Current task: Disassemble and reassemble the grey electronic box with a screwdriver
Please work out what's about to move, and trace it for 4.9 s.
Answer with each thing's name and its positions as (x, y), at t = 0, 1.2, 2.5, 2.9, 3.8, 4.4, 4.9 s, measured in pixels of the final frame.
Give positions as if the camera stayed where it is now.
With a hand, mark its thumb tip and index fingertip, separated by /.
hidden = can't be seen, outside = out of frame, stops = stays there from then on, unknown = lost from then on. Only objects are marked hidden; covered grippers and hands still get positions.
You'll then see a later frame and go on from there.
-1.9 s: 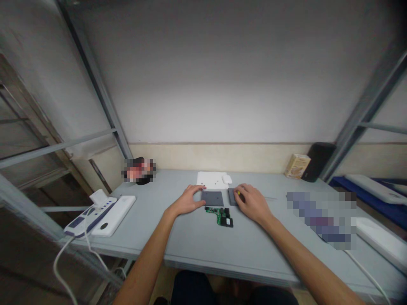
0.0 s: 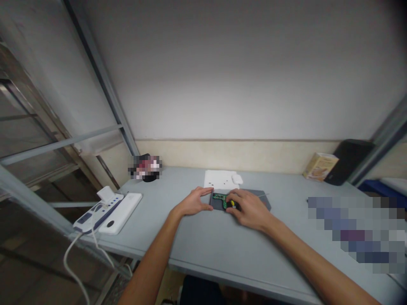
black and yellow screwdriver: (237, 203) (237, 204) (237, 206) (241, 198) (253, 167) (248, 171) (241, 176)
left hand: (214, 210)/(215, 189) (212, 211)/(215, 190) (217, 216)/(216, 192) (218, 219)/(219, 194) (237, 215)/(239, 193) stops
right hand: (228, 208)/(227, 203) (227, 209)/(227, 204) (228, 212)/(226, 205) (236, 199)/(228, 189) (255, 167)/(258, 165) (250, 170)/(251, 167) (242, 177)/(243, 174)

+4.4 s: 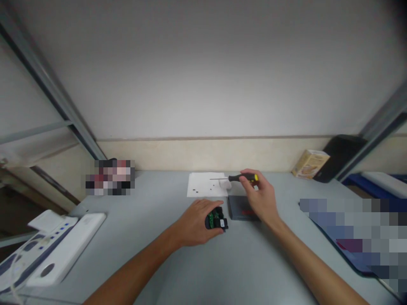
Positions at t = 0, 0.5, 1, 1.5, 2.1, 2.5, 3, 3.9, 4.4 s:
black and yellow screwdriver: (237, 178) (229, 184) (227, 186) (229, 184) (229, 184) (229, 185) (229, 187) (234, 189) (230, 194)
left hand: (222, 233)/(224, 204) (222, 233)/(223, 206) (201, 194)/(207, 194) (197, 189)/(201, 191) (201, 193)/(202, 188) (201, 193)/(203, 190) (203, 195)/(203, 195) (218, 223)/(219, 201) (220, 237)/(224, 209)
right hand: (240, 177)/(240, 173) (230, 186)/(231, 181) (229, 187)/(230, 181) (229, 185)/(230, 181) (234, 181)/(233, 179) (233, 181)/(233, 179) (233, 182)/(232, 181) (237, 182)/(236, 174) (230, 190)/(228, 181)

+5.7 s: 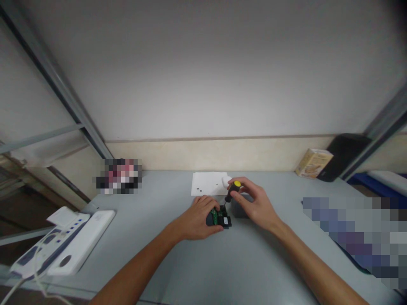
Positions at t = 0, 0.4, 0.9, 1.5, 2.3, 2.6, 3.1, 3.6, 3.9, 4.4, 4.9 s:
left hand: (223, 232)/(221, 215) (220, 220)/(220, 211) (217, 210)/(218, 211) (217, 210)/(219, 210) (221, 217)/(222, 216) (221, 216)/(223, 216) (223, 223)/(226, 204) (223, 232)/(226, 209) stops
right hand: (232, 192)/(229, 185) (236, 189)/(234, 182) (242, 184)/(239, 178) (242, 184)/(239, 178) (234, 188)/(234, 178) stops

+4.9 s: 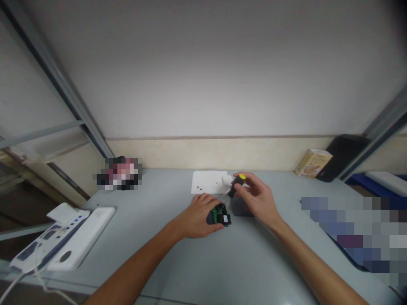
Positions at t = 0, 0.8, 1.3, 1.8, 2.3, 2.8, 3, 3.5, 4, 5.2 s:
left hand: (224, 230)/(226, 207) (225, 230)/(227, 206) (225, 229)/(225, 207) (224, 229)/(226, 208) (225, 229)/(227, 207) (227, 229)/(228, 208) (227, 229)/(228, 209) (226, 228)/(228, 208) (226, 228)/(225, 212) (226, 228)/(222, 217)
right hand: (235, 186)/(234, 177) (231, 188)/(229, 180) (228, 190)/(224, 180) (224, 188)/(227, 181) (232, 180)/(222, 181) (239, 174)/(229, 181) (238, 177)/(233, 182) (237, 178)/(233, 183) (234, 181)/(233, 183) (240, 175)/(236, 181)

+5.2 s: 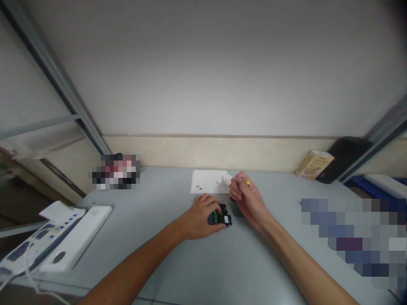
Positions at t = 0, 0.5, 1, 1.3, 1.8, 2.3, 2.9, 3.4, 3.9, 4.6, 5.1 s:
right hand: (243, 176)/(238, 182) (240, 178)/(241, 185) (237, 181)/(238, 185) (244, 174)/(235, 175) (246, 174)/(234, 175) (236, 181)/(234, 190) (235, 183)/(239, 187) (238, 183)/(230, 188) (238, 184)/(234, 191) (245, 180)/(234, 184) (247, 178)/(238, 181)

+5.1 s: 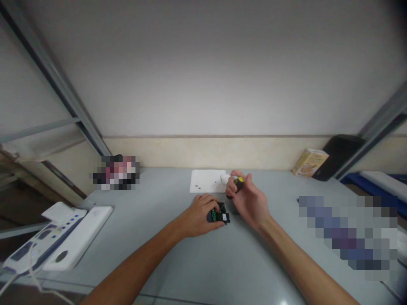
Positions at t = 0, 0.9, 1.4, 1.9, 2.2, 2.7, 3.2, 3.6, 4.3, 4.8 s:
black and yellow screwdriver: (233, 192) (229, 196) (231, 196) (233, 195) (228, 192) (223, 189) (228, 187) stops
left hand: (224, 226)/(220, 216) (224, 226)/(221, 209) (224, 226)/(219, 211) (224, 226)/(220, 211) (224, 226)/(220, 210) (224, 226)/(222, 208) (224, 226)/(221, 206) (224, 226)/(223, 207) (224, 226)/(219, 215) (225, 227)/(219, 215)
right hand: (242, 176)/(234, 179) (233, 184)/(233, 189) (234, 182)/(236, 187) (235, 178)/(233, 183) (229, 179)/(227, 185) (226, 173)/(221, 177) (234, 170)/(224, 175) (236, 171)/(227, 178) (239, 169)/(227, 172) (237, 171)/(227, 176)

